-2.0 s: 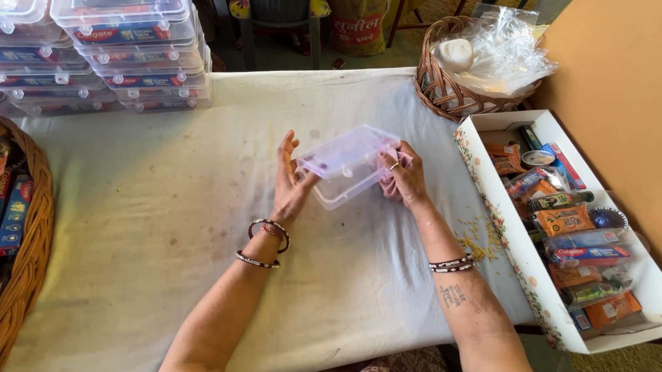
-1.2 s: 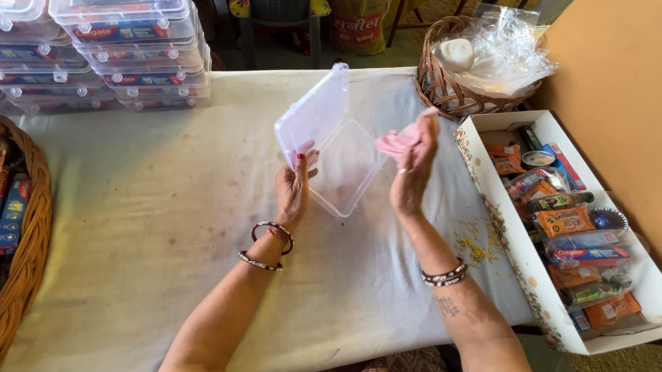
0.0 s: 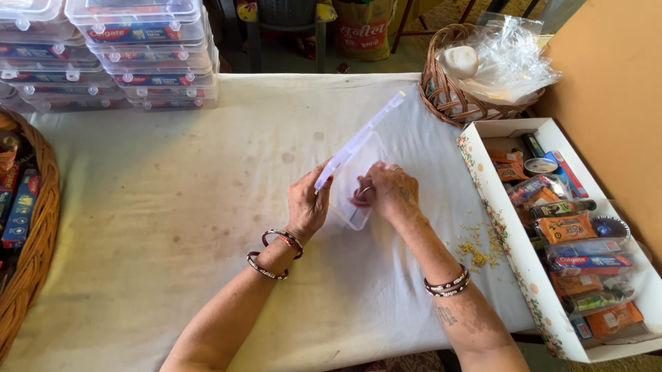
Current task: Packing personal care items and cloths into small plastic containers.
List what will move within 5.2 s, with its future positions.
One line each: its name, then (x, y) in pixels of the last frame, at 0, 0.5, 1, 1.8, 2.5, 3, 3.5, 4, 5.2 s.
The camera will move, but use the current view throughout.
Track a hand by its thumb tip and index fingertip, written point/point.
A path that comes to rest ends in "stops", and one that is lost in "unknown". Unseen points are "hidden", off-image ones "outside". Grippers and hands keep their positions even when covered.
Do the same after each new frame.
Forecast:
clear plastic box with hinged lid: (357, 165) (350, 157) (334, 156) (351, 160) (353, 165) (350, 160) (366, 175) (356, 161) (344, 159)
pink cloth: (364, 190) (335, 213) (355, 187) (334, 215) (365, 173) (362, 160) (369, 191) (341, 223) (363, 177)
left hand: (330, 175)/(334, 157) (322, 166)/(322, 156) (306, 159)/(320, 153) (313, 164)/(327, 158) (318, 167)/(330, 159) (315, 164)/(323, 155) (337, 180)/(340, 165) (318, 167)/(326, 157) (311, 164)/(321, 153)
right hand: (362, 180)/(372, 182) (330, 209)/(332, 208) (361, 176)/(359, 160) (337, 207)/(320, 191) (361, 184)/(354, 176) (353, 181)/(346, 162) (369, 186)/(370, 188) (340, 210)/(333, 211) (363, 180)/(358, 172)

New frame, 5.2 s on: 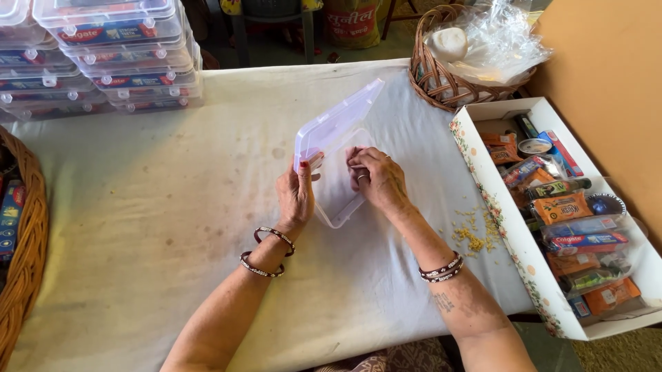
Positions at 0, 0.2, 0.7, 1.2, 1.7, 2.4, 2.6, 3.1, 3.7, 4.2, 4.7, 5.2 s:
clear plastic box with hinged lid: (336, 153) (337, 150) (342, 134) (313, 133) (266, 134) stops
pink cloth: (357, 170) (336, 192) (387, 163) (396, 160) (387, 148) (398, 161) (403, 168) (393, 168) stops
left hand: (303, 159)/(313, 148) (301, 157)/(312, 147) (307, 162)/(305, 140) (289, 149)/(291, 134) (227, 136)/(230, 134) (243, 147)/(196, 127) (242, 147)/(198, 126) (246, 151)/(204, 126) (241, 152)/(211, 127) (368, 220)/(379, 206) (367, 224)/(372, 205) (368, 224)/(373, 205)
right hand: (358, 173)/(352, 166) (333, 190)/(333, 187) (394, 150)/(384, 150) (409, 151)/(397, 148) (388, 154)/(385, 147) (362, 207)/(362, 205) (365, 213)/(365, 211) (383, 239)/(383, 238) (441, 314)/(423, 317) (487, 171)/(483, 169) (489, 155)/(490, 136) (497, 125)/(495, 117)

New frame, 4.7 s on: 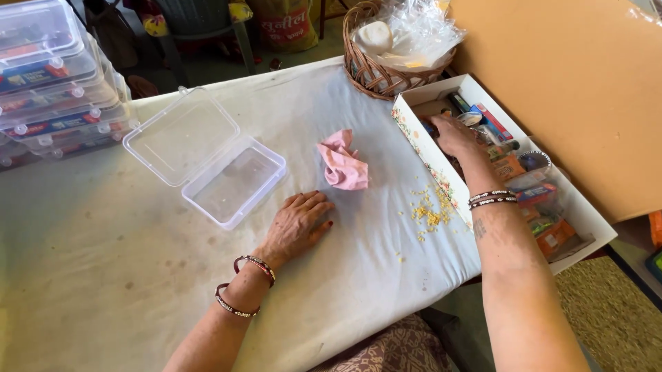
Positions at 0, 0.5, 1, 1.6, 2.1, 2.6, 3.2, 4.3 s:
small orange packet: hidden (401, 133) (372, 189) stops
small blue Colgate toothpaste box: hidden hidden (436, 130) (383, 177) (400, 177) stops
clear plastic bag: hidden hidden hidden hidden (483, 161) (520, 91) (540, 155) (551, 76)
orange soap packet: (507, 167) (507, 167) (507, 167) (507, 167) (507, 167) (507, 167) hidden (501, 151)
right hand: (431, 137)/(429, 119) (430, 109)/(428, 101) (421, 130)/(419, 125) (434, 135)/(434, 128) (465, 163)/(462, 155) (565, 65)/(560, 70) (493, 173)/(488, 166) (591, 68)/(592, 64)

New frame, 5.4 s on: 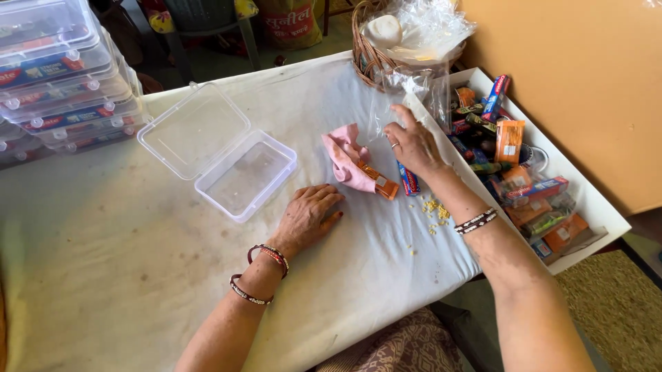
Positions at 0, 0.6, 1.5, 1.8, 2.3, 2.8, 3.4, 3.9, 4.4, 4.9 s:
clear plastic bag: (412, 98) (408, 93) (444, 78) (442, 86) (437, 86) (444, 100) (439, 90) (434, 90) (450, 104) (450, 104)
round dark blue jar: (536, 155) (536, 155) (536, 155) (536, 155) (536, 155) (536, 155) (536, 155) (536, 155) (536, 155) (523, 149)
right hand: (390, 135)/(390, 132) (398, 135)/(384, 122) (443, 106)/(430, 86) (439, 116)/(427, 104) (447, 108)/(447, 80) (460, 124)/(464, 108) (440, 112)/(440, 111) (438, 112)/(442, 99) (523, 125)/(530, 117) (519, 159)/(521, 141)

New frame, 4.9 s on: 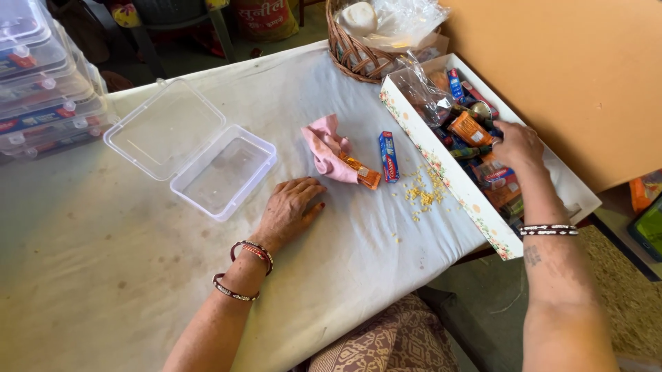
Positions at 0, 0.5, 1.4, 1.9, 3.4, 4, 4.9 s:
round dark blue jar: (496, 132) (495, 135) (503, 132) (343, 154) stops
small dark green bottle: hidden hidden hidden hidden (484, 118) (467, 110) (292, 206)
left hand: (321, 206)/(322, 190) (321, 206)/(322, 190) (321, 206)/(323, 189) (321, 207)/(322, 190) (257, 187)/(265, 162) (286, 187)/(292, 177) (276, 193)/(284, 172)
right hand: (494, 143)/(495, 125) (493, 155)/(498, 130) (501, 138)/(504, 123) (470, 119)/(472, 110) (476, 132)/(492, 120) (456, 120)/(473, 106) (307, 195)/(287, 188)

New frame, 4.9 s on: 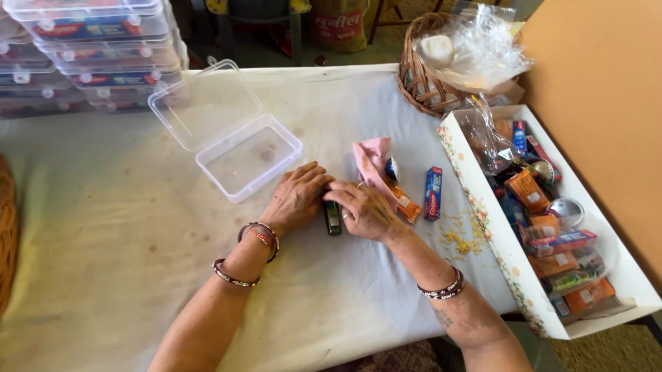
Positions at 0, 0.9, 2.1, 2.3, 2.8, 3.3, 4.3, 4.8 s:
pink cloth: (373, 165) (376, 165) (375, 173) (375, 173) (375, 173) (375, 173) (361, 164) (355, 178)
small dark green bottle: (332, 214) (342, 187) (343, 189) (342, 190) (343, 191) (343, 193) (333, 188) (335, 184)
left hand: (320, 197)/(331, 178) (322, 194)/(326, 179) (324, 195)/(327, 182) (323, 196)/(327, 183) (324, 196)/(327, 183) (323, 198)/(327, 184) (328, 197)/(324, 165) (326, 195)/(327, 158)
right hand: (348, 206)/(331, 195) (376, 158)/(378, 149) (459, 244)/(451, 227) (463, 240)/(455, 231) (445, 237)/(442, 230) (389, 272)/(386, 281) (364, 167)/(364, 161) (352, 180)/(354, 163)

